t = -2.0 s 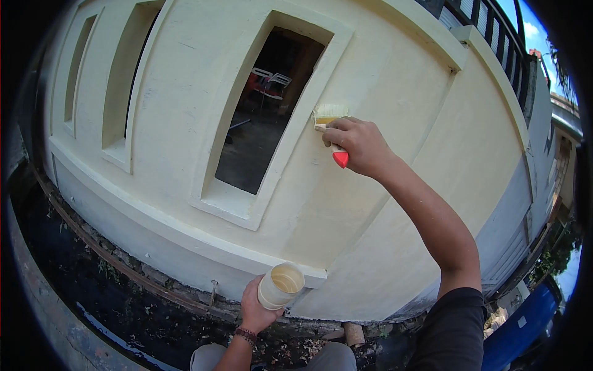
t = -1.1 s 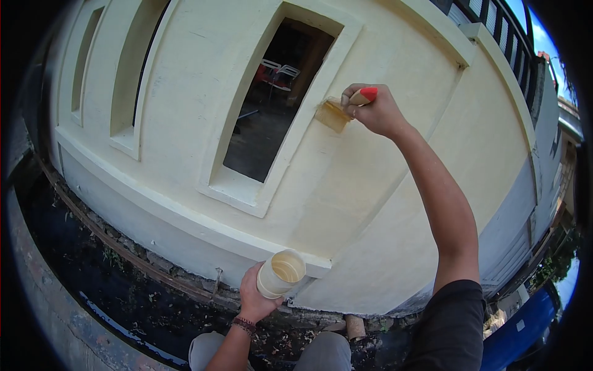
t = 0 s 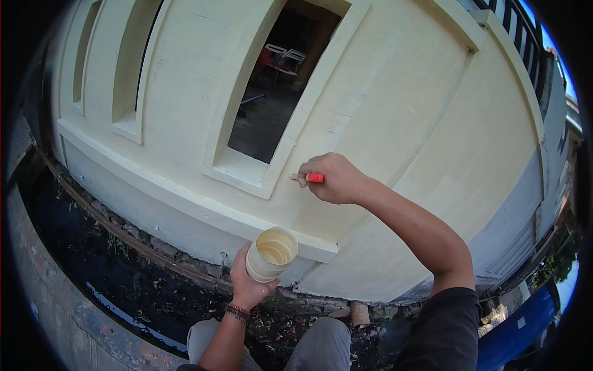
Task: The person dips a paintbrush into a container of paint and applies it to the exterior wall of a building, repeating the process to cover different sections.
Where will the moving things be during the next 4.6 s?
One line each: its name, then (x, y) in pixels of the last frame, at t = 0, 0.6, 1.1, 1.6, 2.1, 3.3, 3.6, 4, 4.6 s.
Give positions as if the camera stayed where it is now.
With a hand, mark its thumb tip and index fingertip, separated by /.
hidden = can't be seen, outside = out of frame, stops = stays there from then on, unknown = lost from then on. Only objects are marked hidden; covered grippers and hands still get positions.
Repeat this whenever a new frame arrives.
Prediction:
wooden paintbrush with red tip: (304, 177) (365, 59) (355, 86) (348, 96) (373, 67) (317, 247) (350, 241) (329, 251) (299, 258)
cut plastic paint container: (271, 254) (275, 252) (272, 253) (273, 253) (266, 249) (226, 239) (255, 249) (269, 254) (268, 263)
left hand: (276, 276)/(254, 244) (279, 275)/(257, 243) (275, 276)/(254, 244) (275, 275)/(255, 242) (271, 271)/(247, 240) (236, 267)/(204, 233) (252, 269)/(228, 237) (263, 270)/(246, 241) (277, 265)/(242, 250)
right hand: (320, 174)/(314, 171) (368, 71)/(363, 68) (348, 106)/(344, 102) (336, 120)/(332, 115) (367, 80)/(363, 75) (321, 249)/(327, 243) (376, 232)/(366, 225) (339, 236)/(341, 234) (281, 270)/(293, 255)

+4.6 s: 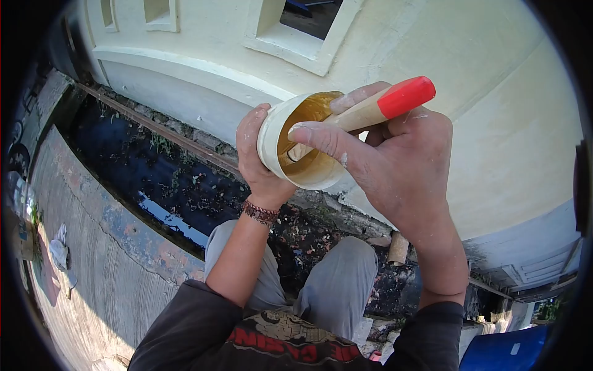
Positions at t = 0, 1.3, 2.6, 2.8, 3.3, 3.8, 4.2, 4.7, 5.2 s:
wooden paintbrush with red tip: (343, 122) (349, 120) (392, 128) (379, 133) (392, 149) (436, 98) hidden hidden (413, 28)
cut plastic paint container: (301, 140) (309, 137) (339, 146) (334, 145) (333, 143) (335, 145) (324, 137) stops
left hand: (315, 148)/(263, 112) (313, 146)/(272, 107) (315, 169)/(319, 124) (318, 169)/(315, 121) (319, 175)/(312, 119) (325, 177)/(317, 125) (322, 170)/(309, 121) (323, 169)/(310, 122) (326, 168)/(311, 121)
right hand: (308, 138)/(335, 116) (328, 115)/(351, 109) (388, 118)/(392, 119) (367, 136)/(376, 127) (384, 168)/(393, 153) (465, 109)/(456, 103) unknown

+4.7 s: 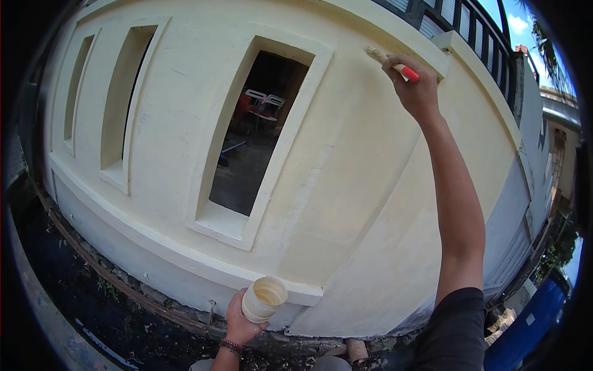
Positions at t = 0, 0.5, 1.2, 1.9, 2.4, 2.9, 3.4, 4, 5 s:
wooden paintbrush with red tip: (390, 63) (306, 221) (360, 112) (317, 189) (312, 208) (322, 188) (347, 116) (302, 215) (295, 194)
cut plastic paint container: (264, 299) (264, 297) (264, 299) (264, 298) (255, 295) (256, 297) (254, 295) (235, 294) (225, 292)
left hand: (267, 320)/(249, 291) (269, 319)/(250, 290) (268, 321)/(249, 291) (268, 319)/(248, 289) (262, 317)/(240, 288) (262, 319)/(239, 289) (261, 317)/(237, 287) (245, 316)/(219, 285) (237, 316)/(209, 285)
right hand: (386, 72)/(386, 68) (319, 220)/(314, 217) (361, 116)/(361, 112) (322, 194)/(321, 190) (325, 203)/(323, 201) (321, 202)/(320, 200) (347, 128)/(346, 126) (301, 231)/(300, 230) (292, 210)/(287, 207)

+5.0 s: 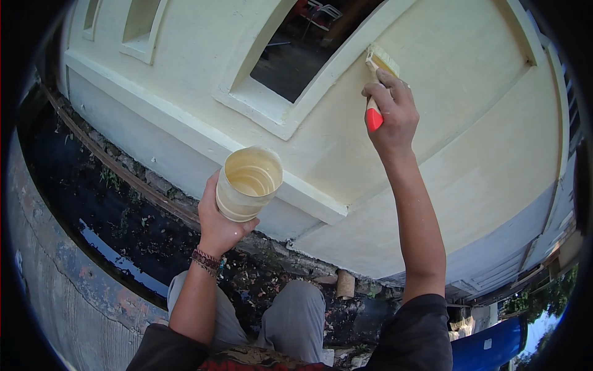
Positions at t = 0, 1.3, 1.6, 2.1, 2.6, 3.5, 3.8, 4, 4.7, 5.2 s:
wooden paintbrush with red tip: (379, 82) (290, 172) (355, 110) (303, 159) (323, 166) (364, 133) (464, 42) (503, 14) (505, 12) (413, 79)
cut plastic paint container: (248, 184) (242, 181) (241, 182) (237, 180) (236, 180) (248, 183) (251, 184) (251, 185) (253, 185) (258, 186)
left hand: (255, 218)/(229, 171) (254, 217)/(224, 168) (253, 218)/(222, 169) (253, 216)/(222, 172) (254, 217)/(222, 173) (261, 217)/(233, 169) (262, 218)/(233, 171) (264, 220)/(235, 172) stops
right hand: (367, 100)/(365, 93) (294, 173)/(292, 168) (335, 129)/(336, 124) (300, 170)/(298, 165) (328, 176)/(325, 173) (366, 142)/(364, 139) (469, 45)/(467, 41) (498, 22)/(495, 17) (506, 14)/(505, 9) (411, 96)/(410, 93)

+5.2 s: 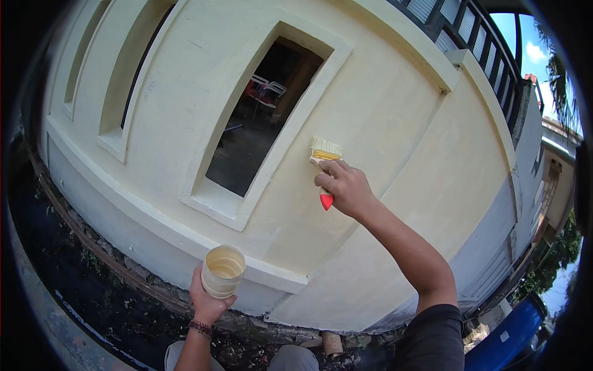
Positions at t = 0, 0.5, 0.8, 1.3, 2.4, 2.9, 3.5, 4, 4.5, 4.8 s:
wooden paintbrush with red tip: (325, 167) (391, 72) (384, 46) (265, 251) (311, 204) (276, 213) (267, 218) (257, 232) (244, 248) (260, 228)
cut plastic paint container: (223, 271) (224, 269) (221, 269) (206, 266) (208, 269) (202, 265) hidden hidden (190, 264) (188, 264)
left hand: (235, 295)/(208, 262) (236, 293)/(208, 261) (233, 293)/(206, 261) (225, 292)/(193, 260) (225, 295)/(192, 261) (220, 291)/(187, 259) unknown
right hand: (326, 181)/(324, 180) (392, 71)/(393, 64) (386, 52)/(380, 46) (270, 258)/(265, 255) (304, 219)/(300, 217) (278, 221)/(273, 218) (266, 229)/(261, 225) (258, 240)/(254, 237) (248, 254)/(242, 251) (258, 243)/(252, 240)

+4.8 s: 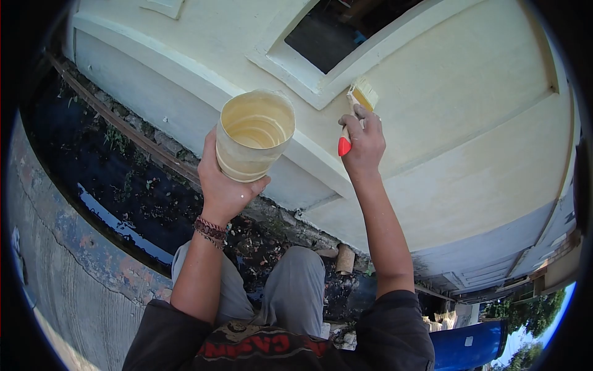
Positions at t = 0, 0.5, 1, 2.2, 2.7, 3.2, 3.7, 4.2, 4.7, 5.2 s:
wooden paintbrush with red tip: (357, 111) (384, 122) (384, 182) (406, 238) (402, 237) (398, 236) (406, 222) (396, 192) (342, 163) (334, 157)
cut plastic paint container: (254, 134) (265, 139) (309, 164) (360, 230) (360, 232) (356, 231) (347, 211) (354, 202) (273, 136) (274, 136)
left hand: (266, 176)/(231, 123) (278, 180)/(244, 126) (305, 191)/(292, 143) (354, 238)/(362, 210) (353, 238)/(362, 211) (347, 236)/(359, 210) (334, 226)/(344, 197) (342, 227)/(338, 187) (289, 179)/(261, 136) (286, 177)/(256, 134)
right hand: (347, 128)/(344, 122) (368, 139)/(367, 135) (394, 187)/(397, 184) (400, 239)/(405, 233) (393, 240)/(402, 232) (391, 235)/(399, 231) (417, 218)/(414, 215) (402, 202)/(402, 196) (338, 167)/(341, 159) (335, 159)/(335, 151)

